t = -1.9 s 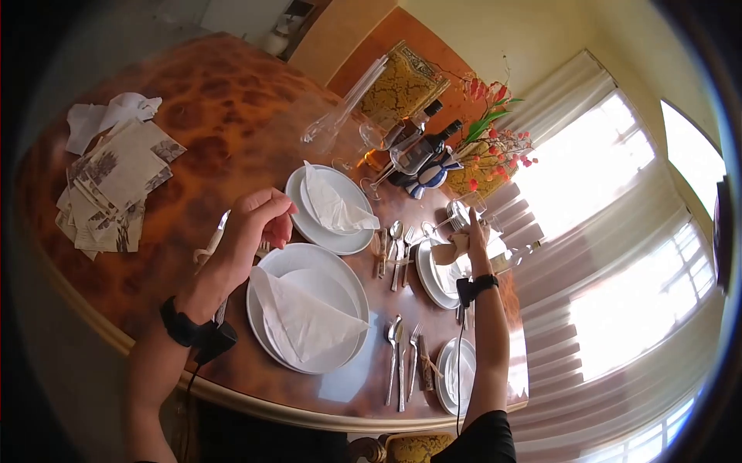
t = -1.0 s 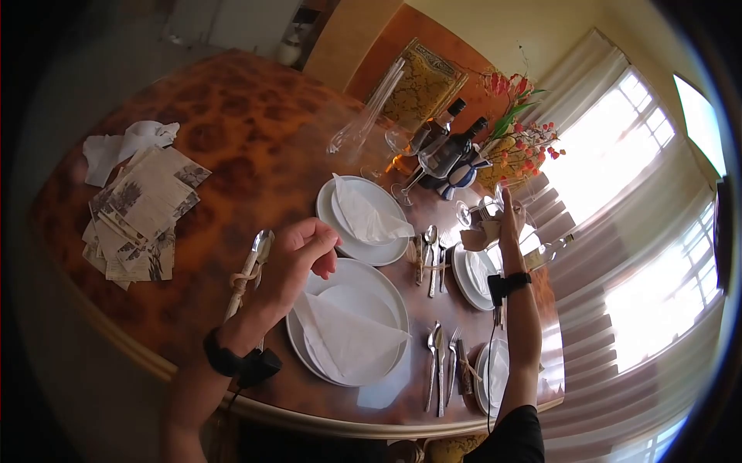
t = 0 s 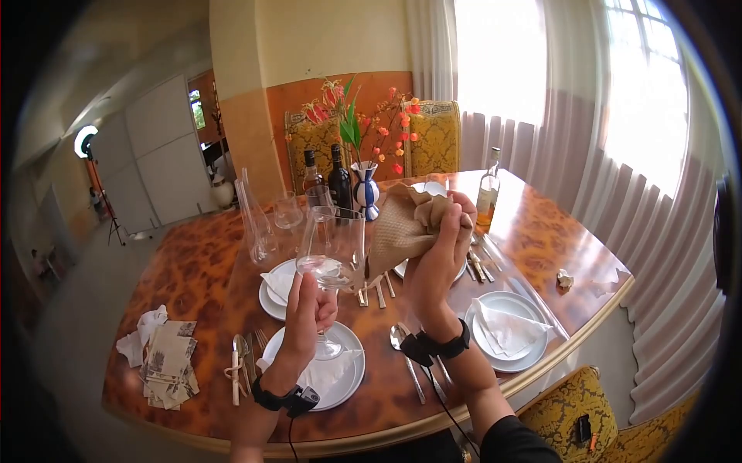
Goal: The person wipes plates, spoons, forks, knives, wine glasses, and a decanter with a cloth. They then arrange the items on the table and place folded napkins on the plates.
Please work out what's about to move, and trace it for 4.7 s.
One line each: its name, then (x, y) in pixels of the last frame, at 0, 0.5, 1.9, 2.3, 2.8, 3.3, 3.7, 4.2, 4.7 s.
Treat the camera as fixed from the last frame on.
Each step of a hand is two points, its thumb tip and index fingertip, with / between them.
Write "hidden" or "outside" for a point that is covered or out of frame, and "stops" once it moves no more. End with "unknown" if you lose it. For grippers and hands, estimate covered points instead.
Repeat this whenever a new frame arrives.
beige waffle-weave cloth: (412, 228) (285, 248) (335, 241) (325, 238) (329, 236) (323, 235) (315, 254) (340, 252) (337, 291)
clear stemmed wine glass: (329, 257) (309, 240) (305, 277) (300, 280) (299, 280) (293, 273) (299, 288) (316, 281) (307, 304)
left hand: (300, 270)/(328, 263) (269, 262)/(302, 247) (263, 264)/(315, 271) (258, 263)/(304, 265) (276, 270)/(291, 257) (248, 266)/(299, 265) (263, 268)/(308, 268) (283, 276)/(316, 260) (261, 297)/(316, 295)
right hand: (450, 207)/(439, 195) (308, 293)/(292, 258) (338, 254)/(329, 231) (333, 267)/(335, 221) (331, 270)/(329, 230) (329, 262)/(324, 230) (323, 290)/(318, 253) (338, 282)/(332, 243) (359, 313)/(342, 287)

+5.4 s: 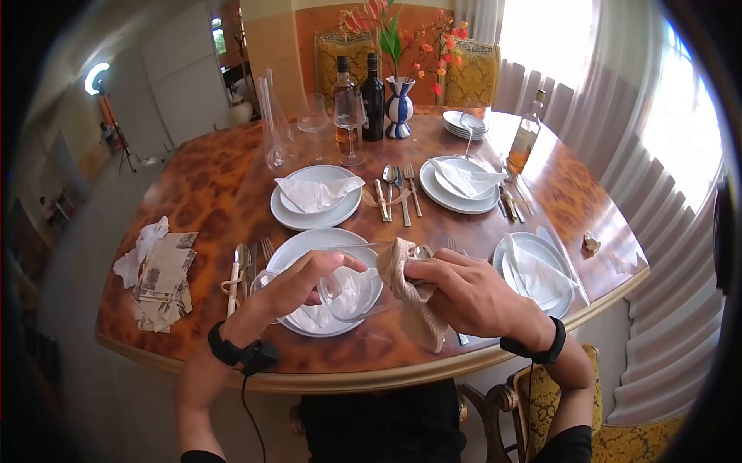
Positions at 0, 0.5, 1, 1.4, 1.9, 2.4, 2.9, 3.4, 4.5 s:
beige waffle-weave cloth: (412, 287) (378, 309) (399, 296) (406, 304) (411, 310) (398, 325) (503, 231) (393, 208) (373, 314)
clear stemmed wine glass: (357, 285) (378, 301) (390, 294) (401, 299) (401, 309) (389, 312) (404, 262) (353, 149) (369, 201)
left hand: (334, 250)/(358, 268) (366, 265)/(380, 287) (398, 333)/(377, 257) (392, 313)/(382, 270) (398, 323)/(379, 268) (390, 307)/(367, 255) (391, 279)/(379, 239) (311, 158)/(390, 172) (300, 232)/(397, 127)
right hand: (430, 295)/(412, 271) (413, 359)/(387, 314) (410, 310)/(402, 307) (408, 337)/(406, 321) (415, 333)/(412, 320) (404, 356)/(397, 325) (506, 249)/(517, 220) (367, 265)/(363, 216) (379, 304)/(355, 303)

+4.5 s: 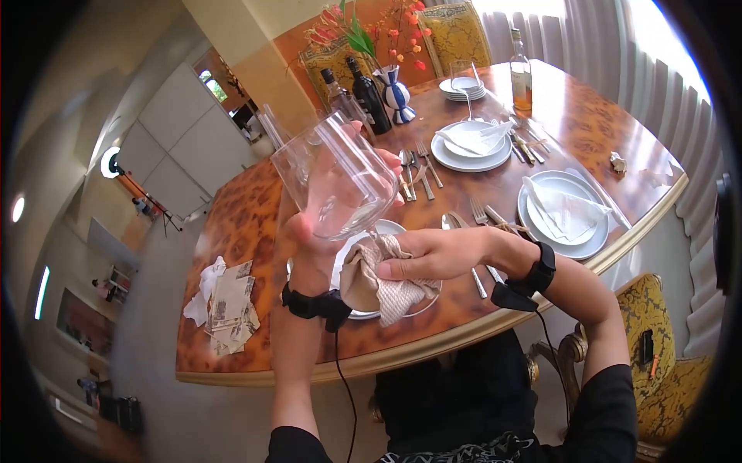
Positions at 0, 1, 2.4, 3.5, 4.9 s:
beige waffle-weave cloth: (383, 275) (413, 208) (385, 224) (403, 190) (591, 159)
clear stemmed wine glass: (340, 185) (305, 174) (378, 224) (373, 177) (311, 133)
left hand: (285, 219)/(353, 122) (355, 211)/(250, 131) (392, 260)/(371, 172) (379, 195)/(348, 141) (297, 131)/(302, 129)
right hand: (381, 265)/(369, 271) (413, 193)/(403, 184) (423, 264)/(396, 252) (393, 199)/(382, 179) (557, 140)/(556, 132)

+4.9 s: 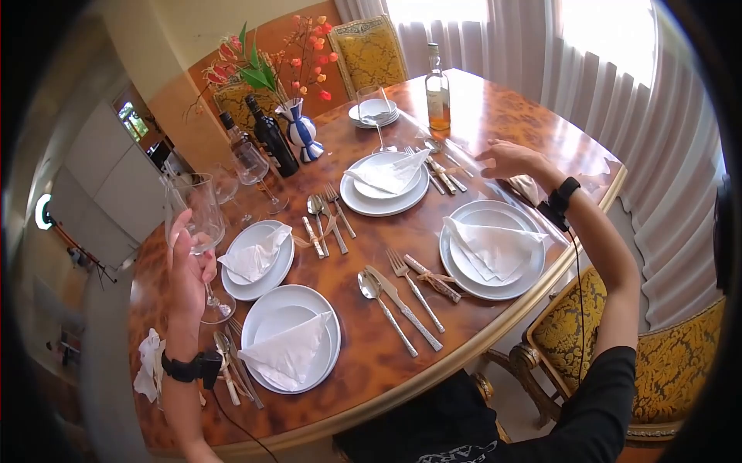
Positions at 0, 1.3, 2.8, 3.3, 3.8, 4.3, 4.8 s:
beige waffle-weave cloth: (524, 189) (524, 189) (524, 189) (524, 189) (508, 157) (249, 274) (191, 316)
clear stemmed wine glass: (197, 222) (284, 141) stops
clear stemmed wine glass: (373, 109) (373, 109) (353, 74) (313, 203) (281, 284) (279, 315) (203, 246)
left hand: (181, 225)/(192, 211) (192, 313)/(200, 305) (241, 245)/(230, 216) (306, 250)/(279, 208) (226, 298)/(262, 288) (234, 312)/(304, 346) (184, 315)/(207, 284)
right hand: (480, 170)/(479, 159) (275, 144)/(297, 121) (333, 93)/(366, 60) (387, 214)/(374, 170) (503, 157)/(501, 159) (308, 344)/(257, 323) (245, 356)/(209, 341)

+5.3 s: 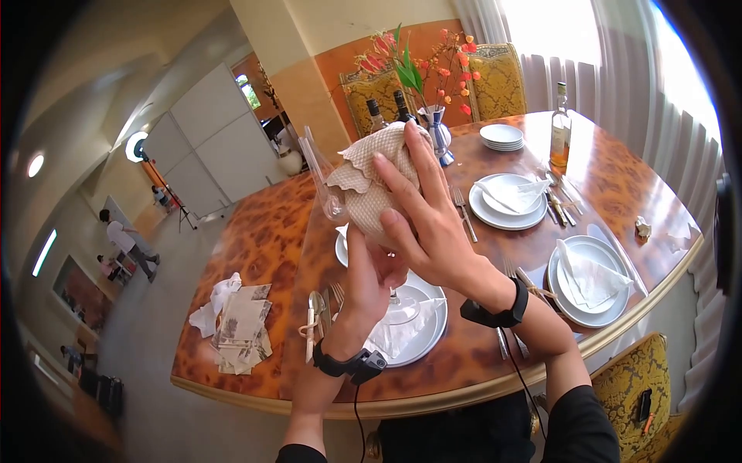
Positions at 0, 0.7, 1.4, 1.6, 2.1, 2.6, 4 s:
beige waffle-weave cloth: (373, 179) (378, 175) (414, 213) (406, 237) (419, 218) (400, 233) (415, 226)
clear stemmed wine glass: (383, 208) (381, 207) (380, 225) (375, 229) (383, 219) (376, 224) (386, 226)
left hand: (354, 215)/(391, 205) (350, 202)/(394, 198) (388, 237)/(385, 217) (378, 225)/(371, 208) (388, 237)/(362, 188) (388, 234)/(371, 191) (398, 255)/(374, 191)
right hand: (390, 214)/(379, 163) (401, 220)/(389, 166) (422, 232)/(444, 230) (415, 256)/(420, 246) (412, 242)/(401, 224) (414, 270)/(403, 250) (428, 237)/(444, 232)

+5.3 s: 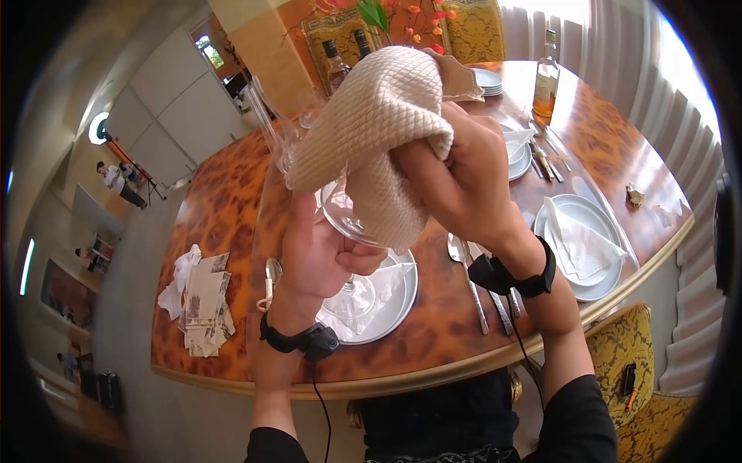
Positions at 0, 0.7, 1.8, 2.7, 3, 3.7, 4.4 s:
beige waffle-weave cloth: (377, 133) (375, 195) (362, 172) (318, 225) (329, 258) (336, 300) (490, 207)
clear stemmed wine glass: (357, 203) (349, 209) (314, 184) (277, 148) (299, 163) (234, 222) (188, 184)
left hand: (301, 178)/(369, 161) (381, 234)/(336, 165) (264, 188)/(323, 156) (214, 171)/(289, 126) (213, 180)/(319, 137) (190, 286)/(266, 152) (142, 211)/(208, 145)
right hand: (378, 150)/(402, 150) (403, 235)/(446, 217) (349, 232)/(334, 185) (313, 241)/(316, 212) (310, 252)/(292, 249) (341, 305)/(303, 280) (482, 210)/(459, 194)

